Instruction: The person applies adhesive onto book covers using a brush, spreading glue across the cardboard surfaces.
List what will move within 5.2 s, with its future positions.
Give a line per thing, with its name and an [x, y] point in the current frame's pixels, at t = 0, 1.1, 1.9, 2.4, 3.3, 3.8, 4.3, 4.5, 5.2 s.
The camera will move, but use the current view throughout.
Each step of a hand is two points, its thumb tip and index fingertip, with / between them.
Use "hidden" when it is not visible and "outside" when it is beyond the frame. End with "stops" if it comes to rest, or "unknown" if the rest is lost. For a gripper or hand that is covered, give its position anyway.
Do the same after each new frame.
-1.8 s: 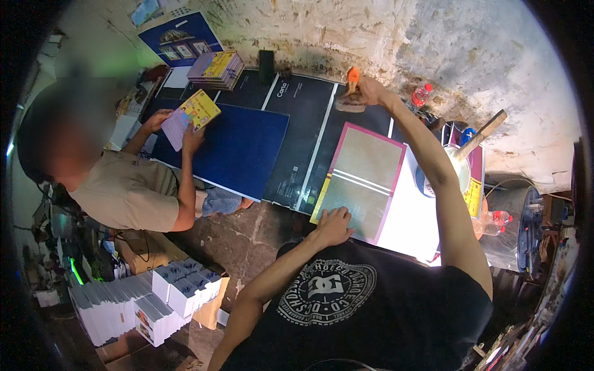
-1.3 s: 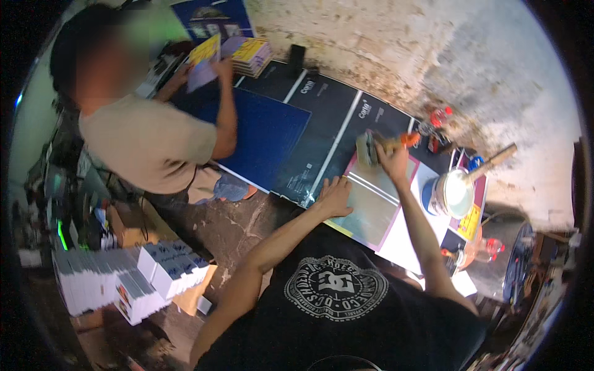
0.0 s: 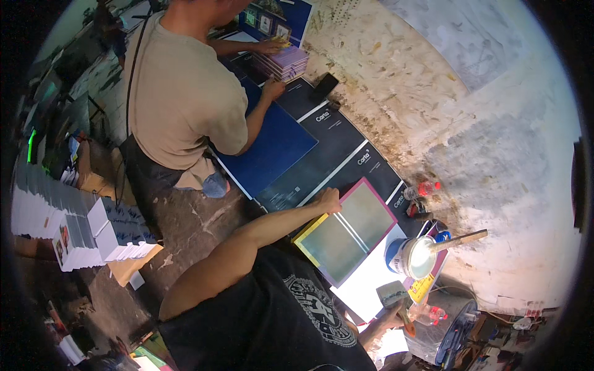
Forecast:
wide brush with orange handle: [397, 304] [393, 307] [400, 317] [437, 304] [427, 259] [440, 262] [440, 255] [427, 229] [454, 274]
pink and yellow edged book cover: [347, 232] [344, 228] [281, 180] [283, 130] stops
left hand: [338, 210]/[332, 204] [328, 202]/[323, 198] [265, 149]/[262, 144] [313, 189]/[312, 176] [302, 217]/[301, 204] [288, 215]/[286, 202] [296, 220]/[297, 204] [314, 239]/[324, 213] [303, 252]/[320, 220]
right hand: [403, 299]/[404, 302] [399, 303]/[401, 305] [406, 314]/[406, 314] [439, 314]/[437, 304] [432, 258]/[433, 262] [451, 253]/[450, 260] [445, 244]/[451, 247] [423, 228]/[436, 221] [456, 275]/[453, 272]

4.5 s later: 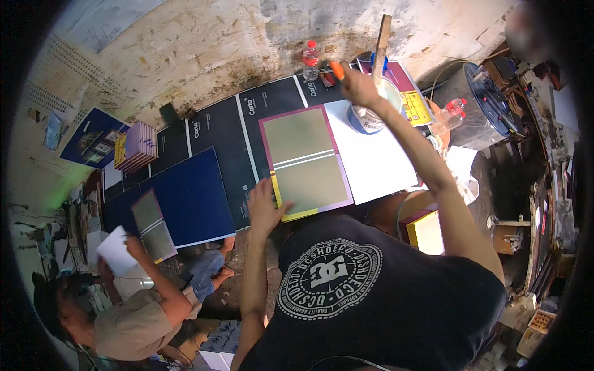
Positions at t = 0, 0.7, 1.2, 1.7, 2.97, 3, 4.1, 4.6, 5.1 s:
wide brush with orange handle: [345, 80] [414, 76] [389, 90] [335, 141] [312, 187] [320, 182] [364, 175] [314, 163] [292, 154]
left hand: [290, 203]/[270, 181] [302, 214]/[281, 183] [302, 212]/[282, 181] [299, 216]/[284, 187] [296, 218]/[279, 182] [295, 219]/[279, 182] [291, 220]/[278, 183] stops
right hand: [342, 83]/[342, 66] [417, 75]/[412, 76] [380, 80]/[391, 80] [327, 145]/[331, 132] [308, 193]/[312, 186] [317, 187]/[322, 182] [349, 177]/[358, 185] [313, 167]/[314, 161] [292, 156]/[285, 148]

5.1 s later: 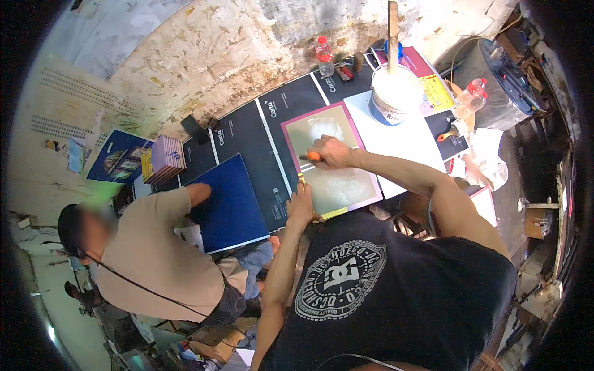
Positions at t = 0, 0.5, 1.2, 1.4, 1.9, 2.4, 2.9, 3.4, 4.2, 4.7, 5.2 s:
wide brush with orange handle: [317, 153] [324, 129] [381, 143] [347, 169] [345, 190] [372, 117] [328, 85] [297, 117] [300, 166] [325, 182] [304, 153]
left hand: [318, 220]/[307, 187] [318, 219]/[306, 187] [321, 219]/[307, 187] [323, 219]/[308, 187] [324, 220]/[310, 186] [353, 188]/[335, 178] [375, 197]/[357, 192] stops
right hand: [318, 155]/[310, 148] [323, 138]/[328, 131] [372, 142]/[377, 143] [344, 168]/[349, 162] [346, 189]/[354, 186] [368, 124]/[370, 120] [326, 94]/[327, 91] [300, 119]/[299, 113] [307, 170]/[306, 162] [321, 185]/[319, 180] [306, 151]/[304, 147]

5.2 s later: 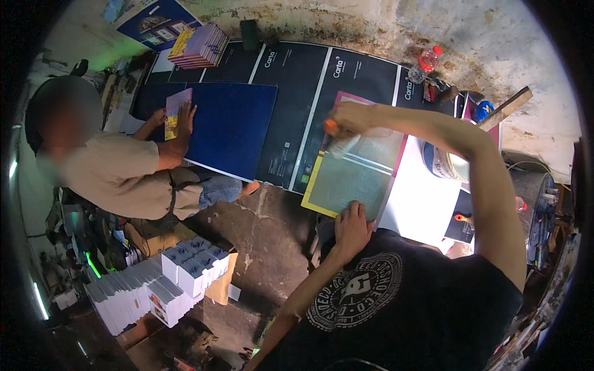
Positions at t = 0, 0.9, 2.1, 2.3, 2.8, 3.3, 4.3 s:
wide brush with orange handle: [338, 135] [380, 100] [404, 211] [398, 255] [316, 147] [302, 174] [313, 234]
left hand: [372, 222]/[361, 206] [330, 207]/[319, 180] [317, 201]/[324, 178] [316, 197]/[320, 179] [390, 106]/[372, 104] [387, 106]/[375, 104] [389, 111]/[378, 101]
right hand: [340, 135]/[341, 129] [376, 105]/[383, 101] [398, 204]/[400, 211] [398, 242]/[398, 246] [316, 157]/[317, 142] [308, 182]/[309, 166] [313, 230]/[315, 211]

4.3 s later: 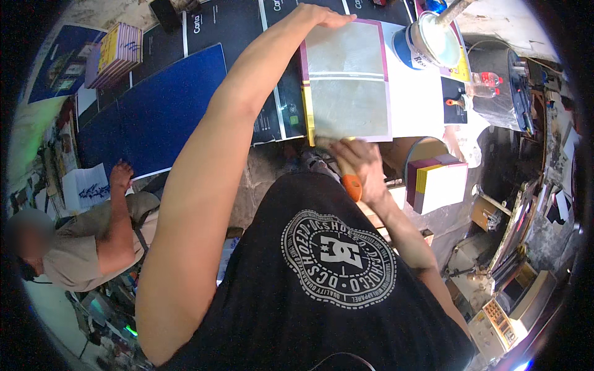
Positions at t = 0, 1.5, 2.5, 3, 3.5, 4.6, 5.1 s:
wide brush with orange handle: [342, 167] [390, 167] [364, 82] [399, 126] [468, 108] [403, 94] [378, 111]
pink and yellow edged book cover: [345, 78] [345, 78] [345, 78] [345, 78] [341, 77] [334, 77] [331, 78]
left hand: [357, 21]/[337, 17] [326, 59]/[319, 46] [327, 132]/[311, 133] [322, 132]/[304, 137] [301, 71]/[285, 69] [286, 76]/[280, 80] [284, 79]/[283, 82]
right hand: [340, 162]/[332, 143] [389, 169]/[385, 158] [357, 81]/[360, 79] [400, 126]/[400, 128] [468, 104]/[467, 103] [400, 94]/[401, 98] [376, 113]/[378, 110]

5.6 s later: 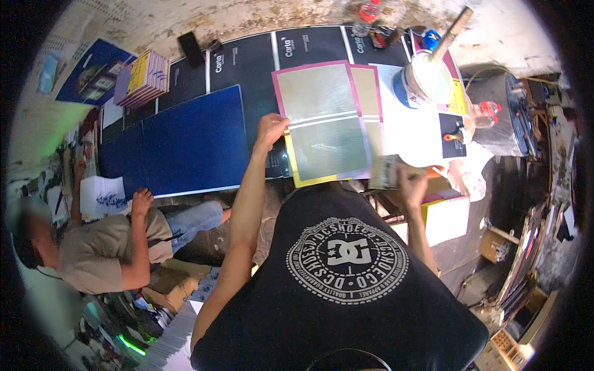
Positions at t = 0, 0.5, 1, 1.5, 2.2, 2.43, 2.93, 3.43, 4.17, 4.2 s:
wide brush with orange handle: [399, 173] [478, 161] [455, 70] [452, 70] [389, 56] [379, 75] [367, 138] [400, 155] [350, 97] [343, 103]
pink and yellow edged book cover: [322, 120] [225, 142] [172, 160] stops
left hand: [284, 120]/[281, 119] [201, 139]/[195, 141] [204, 159]/[194, 154] [254, 181]/[246, 175] [329, 168]/[317, 137] [329, 178]/[317, 138] [331, 179]/[317, 140] [334, 178]/[318, 138] [328, 179]/[313, 136] [328, 179]/[312, 136]
right hand: [401, 166]/[402, 170] [480, 165]/[480, 160] [457, 65]/[460, 67] [456, 53]/[461, 61] [386, 58]/[389, 41] [371, 70]/[378, 79] [369, 133]/[375, 134] [395, 147]/[396, 158] [346, 98]/[341, 89] [341, 105]/[336, 95]

